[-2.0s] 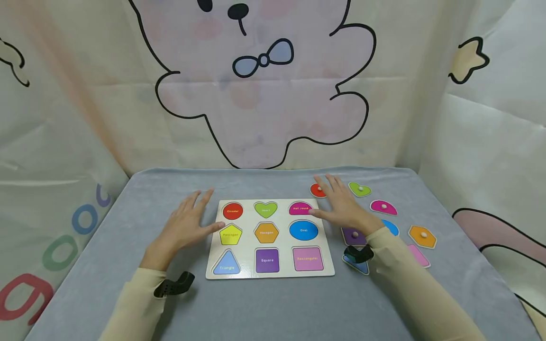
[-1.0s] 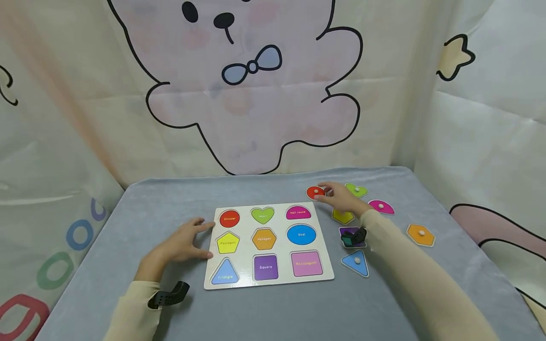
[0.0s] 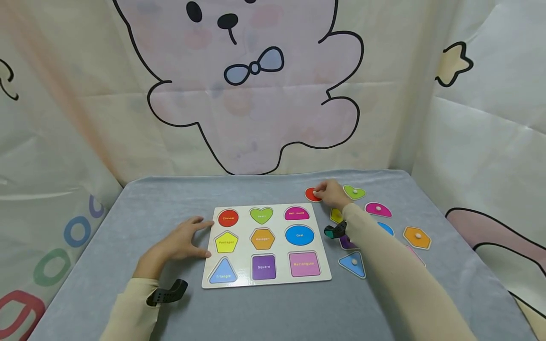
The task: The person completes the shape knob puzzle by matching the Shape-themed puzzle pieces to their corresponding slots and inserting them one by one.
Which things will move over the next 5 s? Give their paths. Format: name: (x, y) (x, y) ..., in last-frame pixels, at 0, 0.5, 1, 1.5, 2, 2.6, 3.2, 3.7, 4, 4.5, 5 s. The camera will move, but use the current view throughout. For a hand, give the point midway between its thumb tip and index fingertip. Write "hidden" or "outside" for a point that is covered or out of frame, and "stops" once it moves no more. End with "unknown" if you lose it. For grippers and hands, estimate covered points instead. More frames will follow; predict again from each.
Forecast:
red circle puzzle piece: (314, 194) (312, 192) (301, 189) (287, 192) (276, 198) (260, 203) (248, 210) (237, 215) (230, 216) stops
right hand: (319, 194) (318, 191) (305, 188) (291, 190) (279, 196) (263, 202) (251, 209) (239, 213) (233, 215) (230, 216) (228, 217)

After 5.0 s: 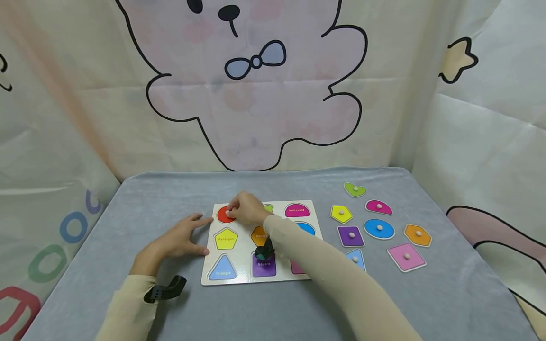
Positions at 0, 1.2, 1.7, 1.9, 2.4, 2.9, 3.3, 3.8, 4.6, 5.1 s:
right hand: (229, 214) (256, 203) (274, 196) (283, 194) (297, 191) (311, 191) (319, 189) (335, 184) (359, 176) (362, 184)

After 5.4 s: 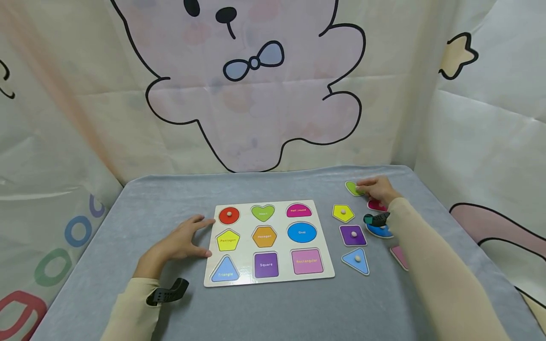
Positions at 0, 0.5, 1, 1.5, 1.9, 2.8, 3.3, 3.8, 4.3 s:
green heart puzzle piece: (356, 189) (355, 189) (351, 187) (342, 186) (333, 186) (316, 191) (307, 194) (296, 196) (286, 201)
right hand: (362, 186) (362, 188) (359, 187) (349, 186) (341, 186) (323, 192) (314, 195) (303, 197) (292, 202)

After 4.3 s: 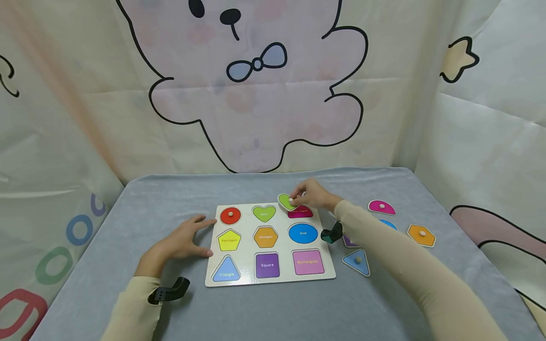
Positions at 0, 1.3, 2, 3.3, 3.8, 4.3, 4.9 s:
green heart puzzle piece: (288, 202) (263, 213) stops
right hand: (294, 203) (267, 213) (266, 215) (284, 201) (302, 194) (326, 191) (340, 196)

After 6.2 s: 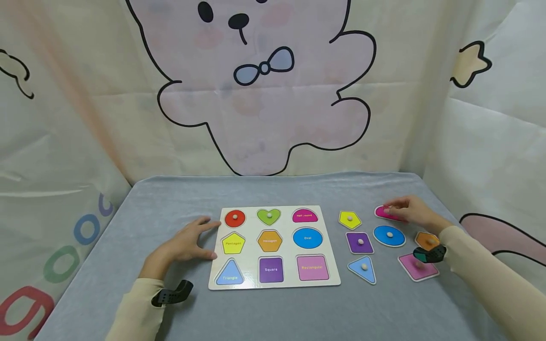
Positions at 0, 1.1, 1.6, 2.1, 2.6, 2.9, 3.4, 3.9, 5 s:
magenta semicircle puzzle piece: (387, 212) (387, 212) (386, 210) (378, 206) (368, 201) (363, 200) (351, 200) (339, 201) (322, 205)
right hand: (390, 209) (394, 214) (394, 213) (385, 208) (374, 203) (370, 202) (358, 203) (345, 203) (327, 207)

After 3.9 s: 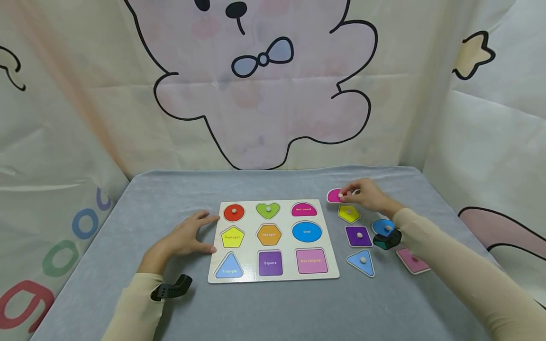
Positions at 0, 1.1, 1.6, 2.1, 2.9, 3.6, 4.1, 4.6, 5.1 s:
magenta semicircle puzzle piece: (339, 196) (321, 200) (310, 204) (305, 207) stops
right hand: (345, 198) (326, 202) (315, 206) (309, 209) (307, 211) (313, 206) (323, 203) (334, 199) (344, 201)

